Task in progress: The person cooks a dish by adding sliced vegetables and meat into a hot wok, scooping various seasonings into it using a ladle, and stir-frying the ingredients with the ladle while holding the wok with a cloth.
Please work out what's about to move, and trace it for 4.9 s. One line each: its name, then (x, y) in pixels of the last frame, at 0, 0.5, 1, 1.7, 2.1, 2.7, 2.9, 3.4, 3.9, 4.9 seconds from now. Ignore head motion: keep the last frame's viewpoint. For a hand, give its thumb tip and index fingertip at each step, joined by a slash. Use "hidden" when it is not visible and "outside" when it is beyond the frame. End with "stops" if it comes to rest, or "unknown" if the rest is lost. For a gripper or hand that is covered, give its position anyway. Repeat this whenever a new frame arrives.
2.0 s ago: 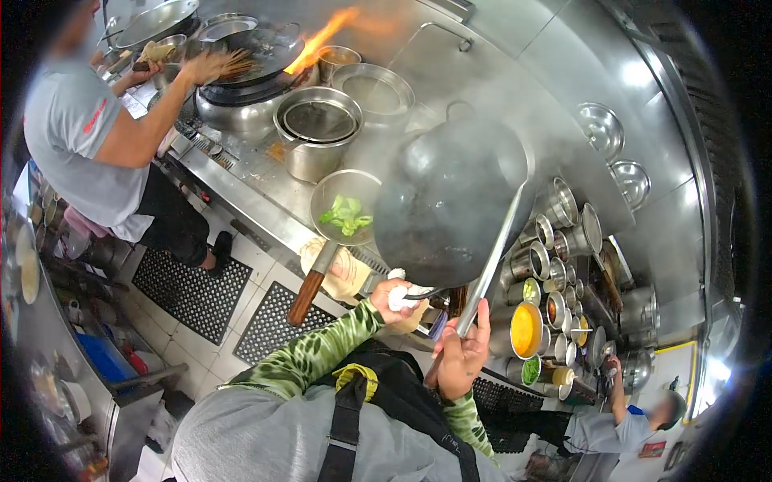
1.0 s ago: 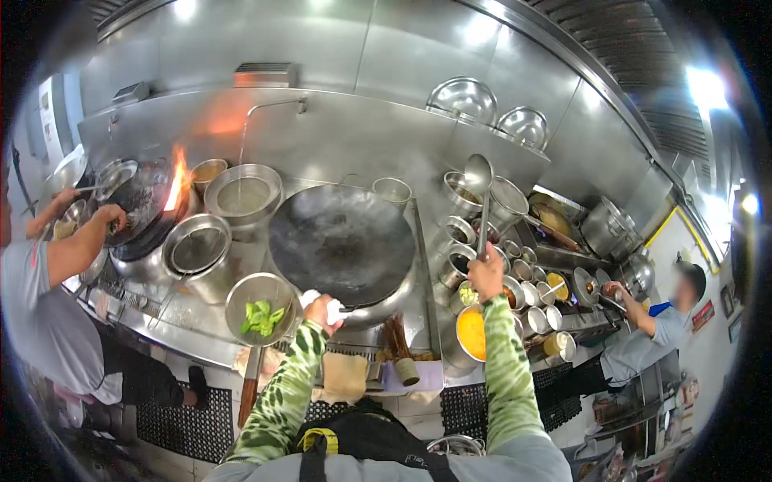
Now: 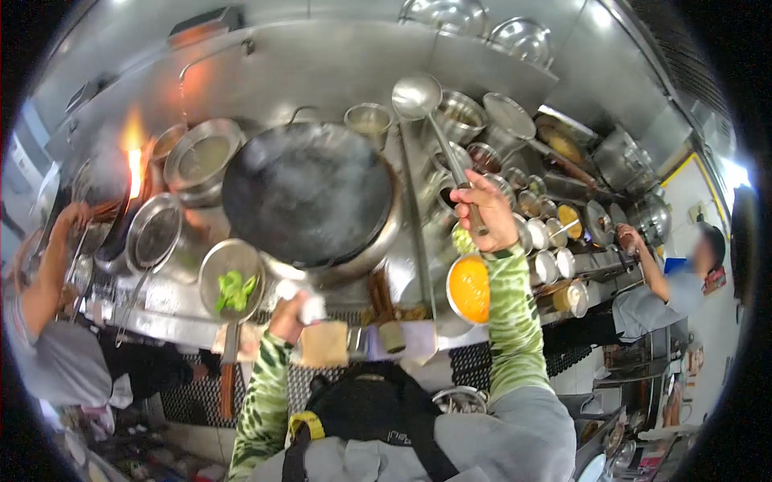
long steel ladle: (444, 145) (386, 160) (472, 128) (382, 191) (432, 137) (446, 137) (388, 165) (335, 253) (327, 252) (266, 271)
white cloth: (303, 304) (326, 329) (324, 332) stops
left hand: (301, 292)/(310, 292) (317, 344)/(310, 316) (328, 313)/(318, 286) (320, 297)/(314, 266) (317, 298)/(310, 268) (318, 301)/(309, 269) (317, 301)/(310, 268) (325, 302)/(316, 266) (160, 407)/(160, 403) outside
right hand: (462, 192)/(463, 172) (401, 232)/(411, 200) (472, 146)/(470, 148) (433, 235)/(425, 221) (477, 182)/(466, 177) (456, 185)/(460, 170) (412, 236)/(423, 201) (375, 325)/(369, 294) (366, 303)/(362, 276) (265, 290)/(271, 274)

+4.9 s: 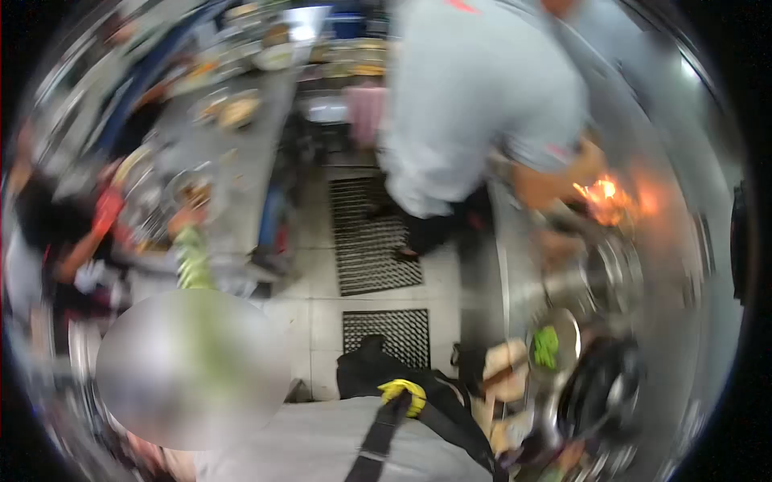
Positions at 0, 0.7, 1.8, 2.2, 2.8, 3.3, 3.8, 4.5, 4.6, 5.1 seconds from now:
long steel ladle: (600, 422) (648, 335) (651, 414) (621, 461) outside outside outside outside outside outside
small steel bowl: (191, 193) (279, 274) (648, 404) (632, 424) (621, 455) (629, 431) (640, 429) outside (551, 476) (257, 184)
meat pieces with garlic: (194, 194) (243, 257) (601, 369) (603, 395) (595, 403) stops
left hand: (199, 210)/(190, 213) (226, 261)/(225, 264) (615, 363)/(611, 363) (617, 391)/(616, 390) (609, 402)/(608, 400) (614, 393)/(616, 389) (623, 385)/(620, 383) (529, 377)/(525, 379) (458, 336)/(453, 338) (253, 182)/(254, 184)
right hand: (589, 423)/(593, 421) (633, 353)/(635, 351) (642, 439)/(642, 432) outside/(602, 479) outside outside outside outside outside outside/(569, 479)

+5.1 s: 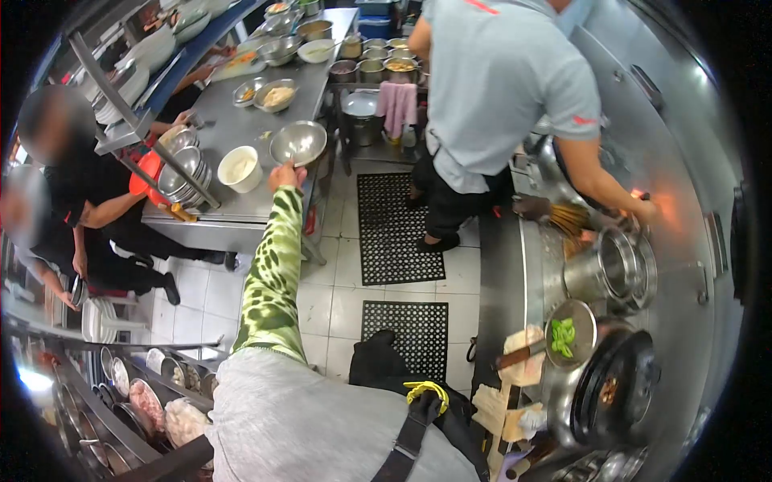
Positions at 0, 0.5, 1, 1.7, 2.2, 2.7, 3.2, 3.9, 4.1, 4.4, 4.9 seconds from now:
long steel ladle: outside (605, 471) (619, 455) outside outside outside (618, 430) (616, 470) outside outside outside
mesh strainer with wooden handle: (561, 339) (561, 339) (561, 339) (562, 340) (621, 360) (637, 354) (571, 339) (564, 340) stops
sliced green peppers: (562, 336) (562, 336) (562, 336) (562, 334) (620, 350) (608, 378) stops
small steel bowl: (298, 145) (192, 126) hidden hidden hidden hidden hidden hidden hidden hidden hidden
left hand: (283, 160)/(284, 164) (192, 134)/(198, 135) (369, 211)/(373, 213) (536, 374)/(537, 373) (600, 402)/(596, 394) (605, 391)/(613, 386) (532, 377)/(535, 370) (565, 353)/(574, 342) (576, 399)/(577, 392) (502, 431)/(498, 434) (489, 444)/(483, 447)
right hand: (593, 472)/(590, 464) (617, 434)/(616, 428) (609, 473)/(608, 470) outside outside outside (580, 458)/(595, 450) outside outside outside outside

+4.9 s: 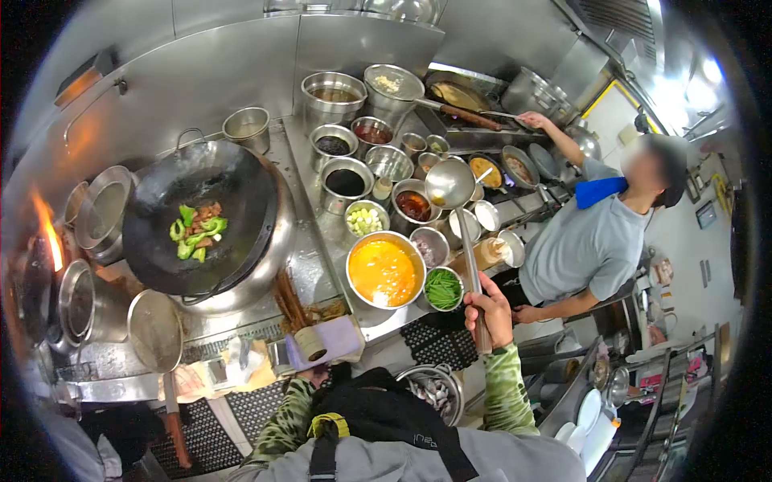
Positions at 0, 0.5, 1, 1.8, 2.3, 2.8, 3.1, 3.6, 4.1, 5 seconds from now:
long steel ladle: (466, 247) (448, 238) (262, 243) (369, 222) (373, 215) (373, 216) (362, 222) (219, 255) (337, 190) (370, 174)
white cloth: (241, 360) (241, 360) (241, 360) (241, 360) (241, 360) (241, 360) (241, 360) (239, 361) (210, 292) (205, 292)
left hand: (310, 352)/(317, 354) (295, 340)/(311, 333) (291, 385)/(297, 390) (306, 340)/(315, 334) (301, 338)/(314, 330) (303, 337)/(314, 330) (312, 357)/(322, 356) (255, 384)/(255, 380) (213, 299)/(210, 295) (214, 298)/(211, 299)
right hand: (475, 295)/(478, 273) (479, 300)/(474, 272) (303, 292)/(299, 260) (384, 275)/(393, 245) (388, 269)/(395, 240) (396, 265)/(400, 241) (396, 274)/(391, 248) (267, 309)/(256, 274) (350, 243)/(352, 214) (380, 191)/(377, 182)

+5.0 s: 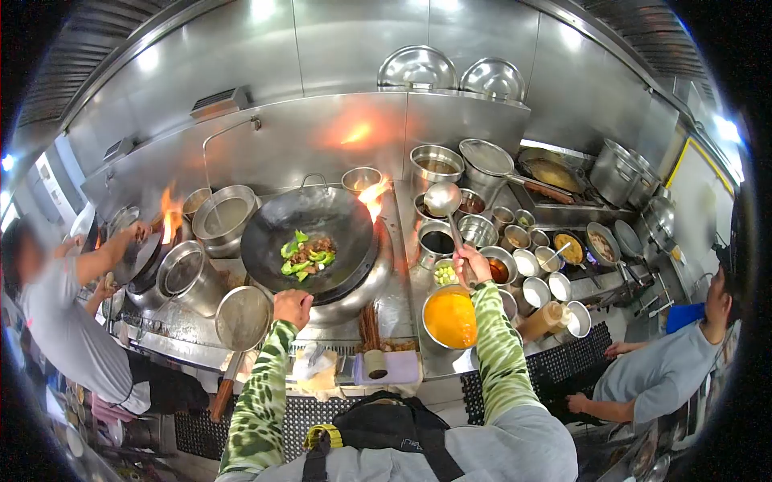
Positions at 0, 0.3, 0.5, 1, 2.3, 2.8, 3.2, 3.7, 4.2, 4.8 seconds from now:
large black wok: (308, 240) (309, 240) (308, 241) (308, 241) (308, 245) (307, 244) (307, 247) (309, 244) (297, 263) (305, 252)
long steel ladle: (455, 234) (454, 229) (450, 233) (461, 226) (342, 255) (324, 270) (326, 258) (328, 273) (326, 295) (334, 291)
right hand: (460, 248)/(461, 242) (452, 257)/(462, 244) (450, 258)/(458, 246) (465, 246)/(466, 242) (359, 303)/(360, 279) (346, 311)/(348, 290) (339, 294)/(345, 275) (368, 311)/(355, 287) (382, 329)/(362, 304) (361, 361)/(362, 333)

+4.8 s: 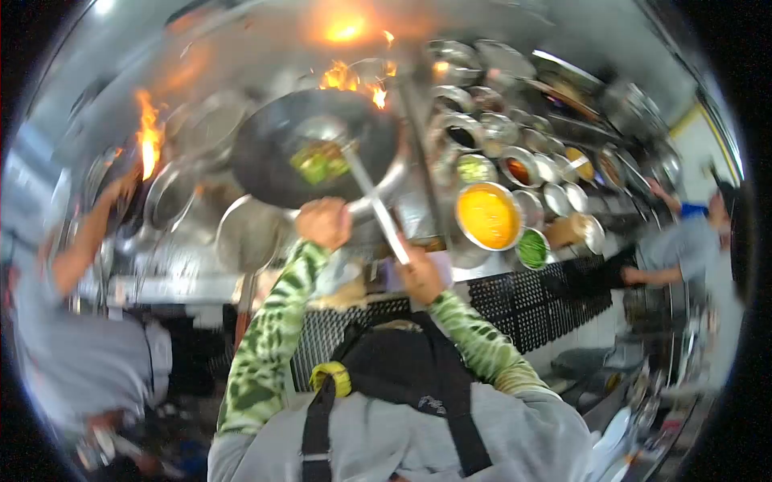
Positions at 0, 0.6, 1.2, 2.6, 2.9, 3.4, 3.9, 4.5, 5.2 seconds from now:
long steel ladle: (365, 187) (441, 153) (535, 187) (573, 192) (549, 172) (474, 154) (450, 163) (458, 165) (427, 158)
squeeze bottle with white cap: (601, 231) (601, 231) (584, 229) (604, 212) (589, 228) (594, 223) stops
small dark sauce bottle: hidden (506, 149) (506, 149) (506, 149) (506, 149) (498, 142) (520, 115) (490, 131) (498, 134)
left hand: (346, 207)/(341, 210) (460, 210)/(450, 186) (526, 211)/(521, 206) (572, 202)/(570, 203) (544, 188)/(542, 186) (474, 181)/(471, 176) (455, 184)/(453, 183) (465, 181)/(462, 181) (438, 180)/(434, 176)
right hand: (402, 267)/(402, 234) (482, 242)/(478, 220) (578, 223)/(596, 227) (594, 223)/(612, 209) (589, 225)/(601, 226) (494, 148)/(505, 138) (507, 116)/(520, 103) (496, 146)/(498, 127) (487, 142)/(506, 131)

